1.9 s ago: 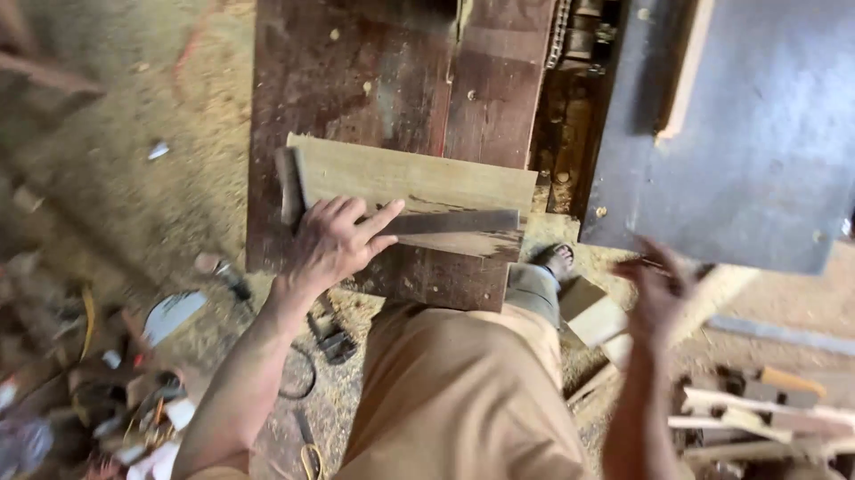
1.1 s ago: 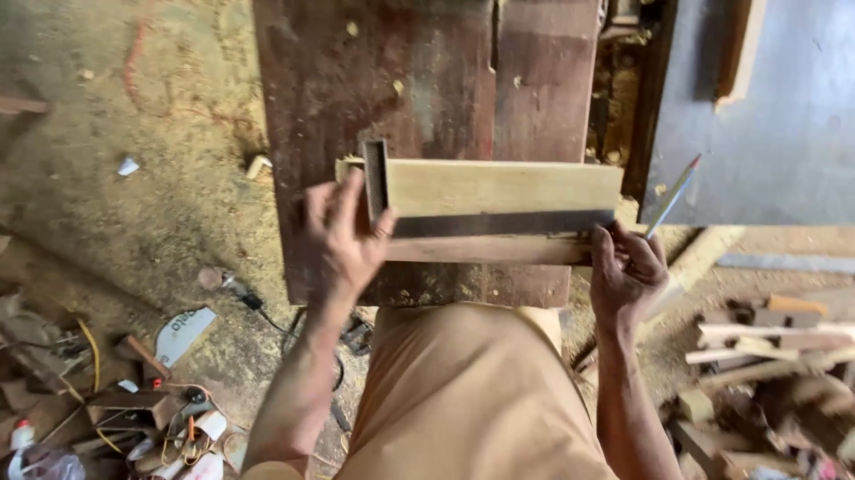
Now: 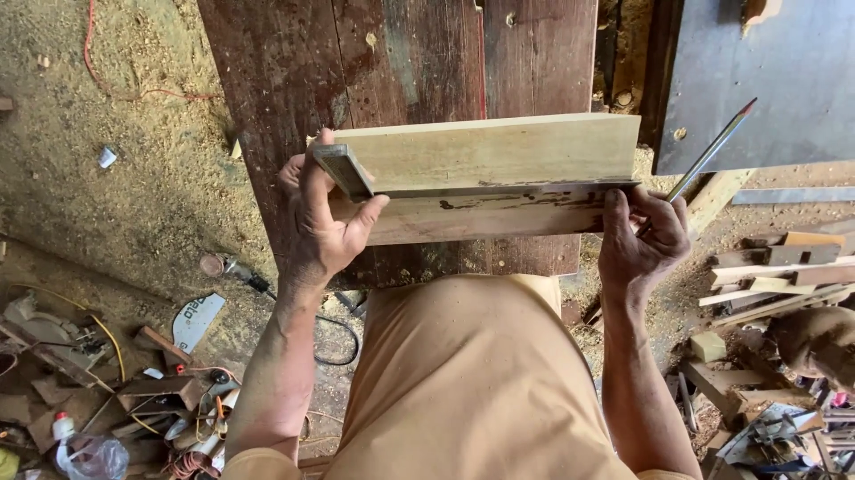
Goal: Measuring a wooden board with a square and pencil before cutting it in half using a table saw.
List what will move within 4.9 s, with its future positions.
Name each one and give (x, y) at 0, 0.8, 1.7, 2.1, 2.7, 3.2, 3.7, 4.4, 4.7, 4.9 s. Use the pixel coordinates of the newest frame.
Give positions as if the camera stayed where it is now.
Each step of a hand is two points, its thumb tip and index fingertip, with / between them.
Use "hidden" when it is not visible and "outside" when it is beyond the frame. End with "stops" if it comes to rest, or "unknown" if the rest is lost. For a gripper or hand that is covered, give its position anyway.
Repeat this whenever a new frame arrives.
metal try square: (481, 191) (488, 188) (417, 190) (443, 190) (482, 189) (477, 194) stops
blue and yellow striped pencil: (705, 156) (764, 248) (834, 241) (807, 282) (579, 281) (572, 278) (646, 275) (642, 289) (541, 257) (539, 252)
left hand: (381, 196)/(320, 135) (384, 196)/(323, 129) (340, 191)/(292, 128) (360, 197)/(295, 135) (380, 197)/(339, 157) (381, 205)/(345, 169) (381, 197)/(335, 142) stops
right hand: (617, 190)/(630, 189) (718, 245)/(771, 210) (828, 240)/(830, 238) (813, 276)/(804, 249) (520, 250)/(518, 244) (522, 241)/(521, 250) (606, 226)/(606, 235) (596, 231)/(590, 237) (493, 229)/(488, 228) (489, 221)/(486, 221)

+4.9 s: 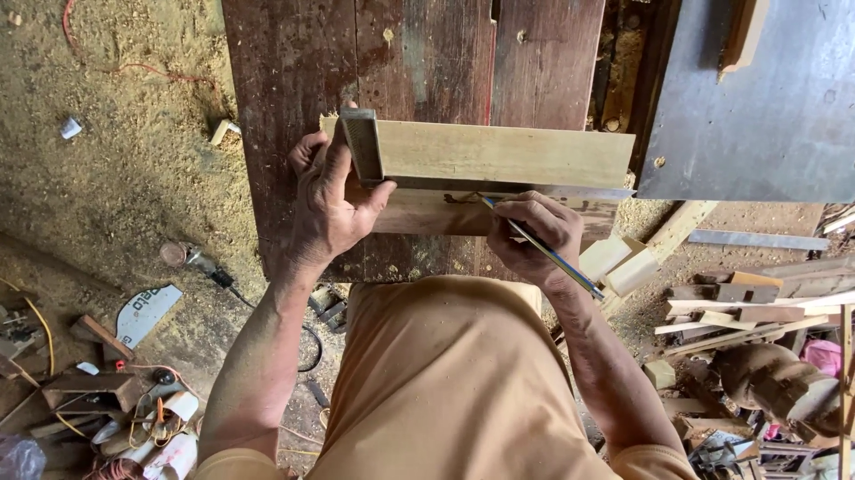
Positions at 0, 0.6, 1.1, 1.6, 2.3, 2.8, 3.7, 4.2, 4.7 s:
metal try square: (484, 185) (486, 186) (357, 175) (320, 180) (335, 184) (327, 185) stops
blue and yellow striped pencil: (541, 247) (544, 244) (609, 256) (485, 238) (403, 231) (386, 192) (549, 243) (547, 238) (554, 231)
left hand: (394, 184)/(353, 121) (394, 184)/(356, 120) (282, 167)/(263, 135) (211, 168)/(189, 139) (312, 180)/(310, 162) (310, 182)/(308, 172) stops
right hand: (494, 214)/(493, 213) (499, 212)/(496, 211) (570, 214)/(544, 202) (464, 216)/(452, 210) (356, 214)/(349, 192) (335, 182)/(317, 161) (502, 215)/(500, 212) (502, 213)/(497, 208) (504, 208)/(495, 200)

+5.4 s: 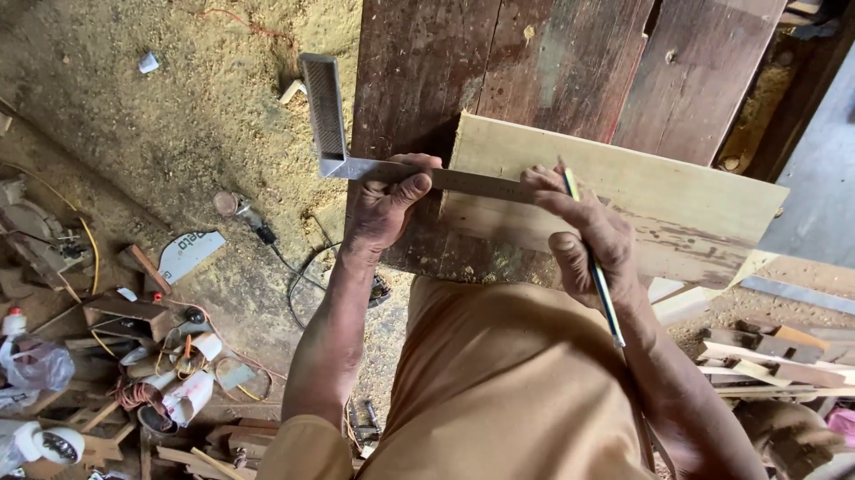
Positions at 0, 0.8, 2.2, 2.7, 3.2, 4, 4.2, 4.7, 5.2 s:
metal try square: (448, 180) (440, 263) (575, 228) stops
blue and yellow striped pencil: (592, 253) (557, 368) (593, 315) (594, 314) (590, 316) (690, 249) (671, 233) (665, 226) (670, 251)
left hand: (429, 177)/(429, 158) (445, 224)/(426, 177) (590, 133)/(599, 94) (589, 133)/(599, 100) (593, 134)/(598, 102) (590, 134)/(591, 108) (588, 134)/(590, 103) stops
right hand: (556, 237)/(535, 187) (515, 359)/(510, 312) (580, 292)/(577, 281) (579, 293)/(579, 279) (576, 292)/(576, 277) (669, 211)/(664, 190) (651, 195)/(648, 177) (643, 184)/(640, 166) (629, 214)/(614, 213)

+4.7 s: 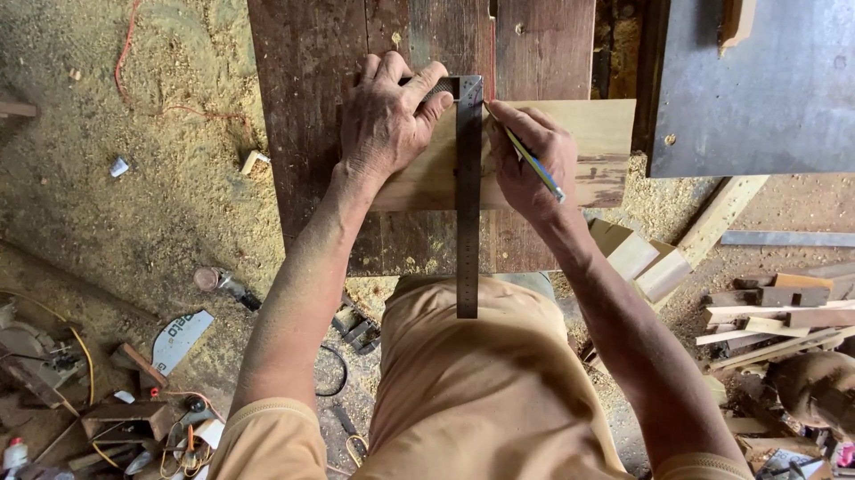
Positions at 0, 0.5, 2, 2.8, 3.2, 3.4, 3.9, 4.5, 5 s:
pale wooden board: (486, 155) (486, 155) (486, 155) (486, 155) (486, 155) (486, 155) (473, 176) (484, 241) (493, 251)
metal try square: (469, 184) (469, 183) (470, 184) (469, 182) (467, 175) (251, 31) (210, 240) (248, 346) (449, 266)
blue and yellow striped pencil: (525, 152) (541, 175) (533, 163) (524, 154) (639, 261) (722, 187) (640, 153) (607, 284) (545, 326)
left hand: (448, 97)/(441, 73) (449, 98)/(441, 69) (451, 98)/(442, 71) (451, 97)/(440, 69) (426, 87)/(422, 65) (287, 69)/(299, 63) (272, 122)/(316, 125) (281, 246)/(308, 226) (422, 190)/(414, 174)
right hand: (490, 120)/(487, 107) (495, 152)/(487, 157) (497, 135)/(488, 127) (495, 123)/(487, 106) (580, 211)/(566, 200) (674, 136)/(682, 129) (612, 117)/(623, 126) (595, 258)/(607, 261) (540, 275)/(553, 269)

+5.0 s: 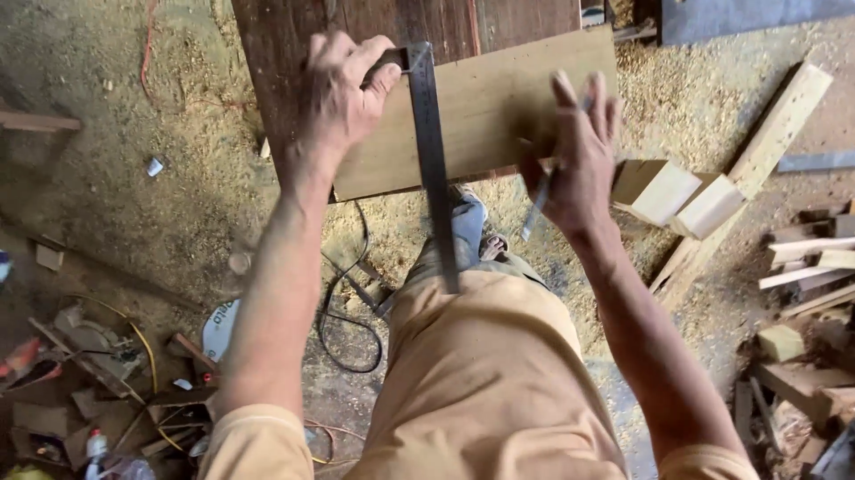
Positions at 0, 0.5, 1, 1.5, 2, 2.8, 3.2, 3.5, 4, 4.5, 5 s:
pale wooden board: (470, 115) (465, 115) (465, 115) (465, 115) (465, 115) (465, 115) (465, 115) (460, 115) (450, 55) (475, 147) (485, 142)
metal try square: (433, 155) (450, 149) (450, 149) (451, 150) (451, 149) (452, 147) (442, 127) (167, 210) (98, 56) (163, 103) (261, 79)
blue and yellow striped pencil: (540, 197) (512, 134) (532, 140) (494, 113) (558, 169) (504, 129) (653, 226) (666, 72) outside (655, 64) (717, 143)
left hand: (387, 61)/(379, 49) (408, 65)/(399, 49) (410, 65)/(397, 44) (410, 66)/(398, 47) (411, 65)/(399, 47) (411, 64)/(399, 44) (362, 64)/(359, 50) (265, 144)/(286, 121) (196, 26)/(242, 3) (256, 88)/(304, 80) (290, 116)/(290, 102)
right hand: (528, 139)/(541, 127) (459, 146)/(511, 110) (496, 101)/(510, 72) (455, 86)/(446, 82) (503, 151)/(494, 144) (463, 104)/(454, 101) (585, 169)/(570, 158) (632, 61)/(638, 39) outside (601, 47)/(597, 43) (672, 88)/(691, 94)

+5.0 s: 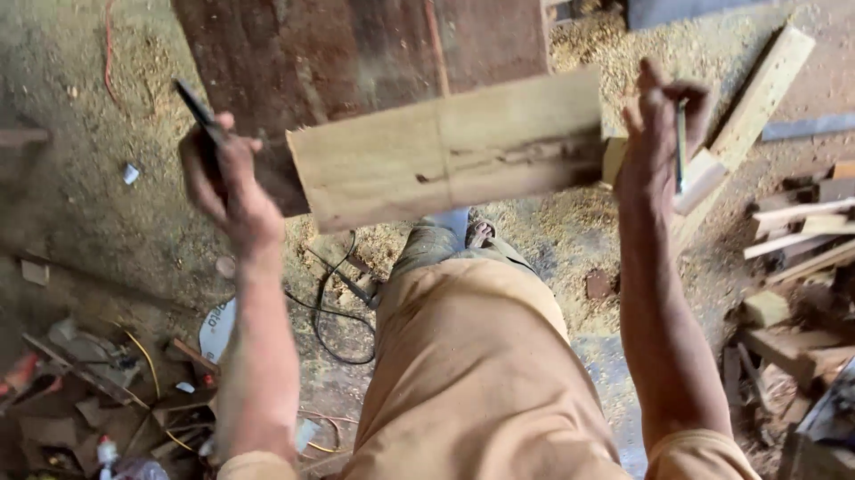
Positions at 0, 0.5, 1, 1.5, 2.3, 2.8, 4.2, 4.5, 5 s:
metal try square: (198, 112) (415, 220) (428, 225) (430, 223) (433, 221) stops
blue and yellow striped pencil: (681, 144) (586, 287) (509, 286) (490, 269) (482, 265) (484, 265) (496, 267) (479, 247) (498, 291)
left hand: (233, 149)/(234, 130) (411, 225)/(392, 228) (418, 229)/(402, 233) (419, 229)/(400, 230) (419, 224)/(400, 227) (424, 225)/(400, 228) stops
right hand: (634, 89)/(654, 94) (577, 251)/(566, 237) (492, 267)/(483, 253) (474, 252)/(465, 239) (467, 253)/(460, 237) (468, 250)/(461, 235) (481, 246)/(473, 230) (466, 231)/(457, 216) (480, 264)/(467, 252)

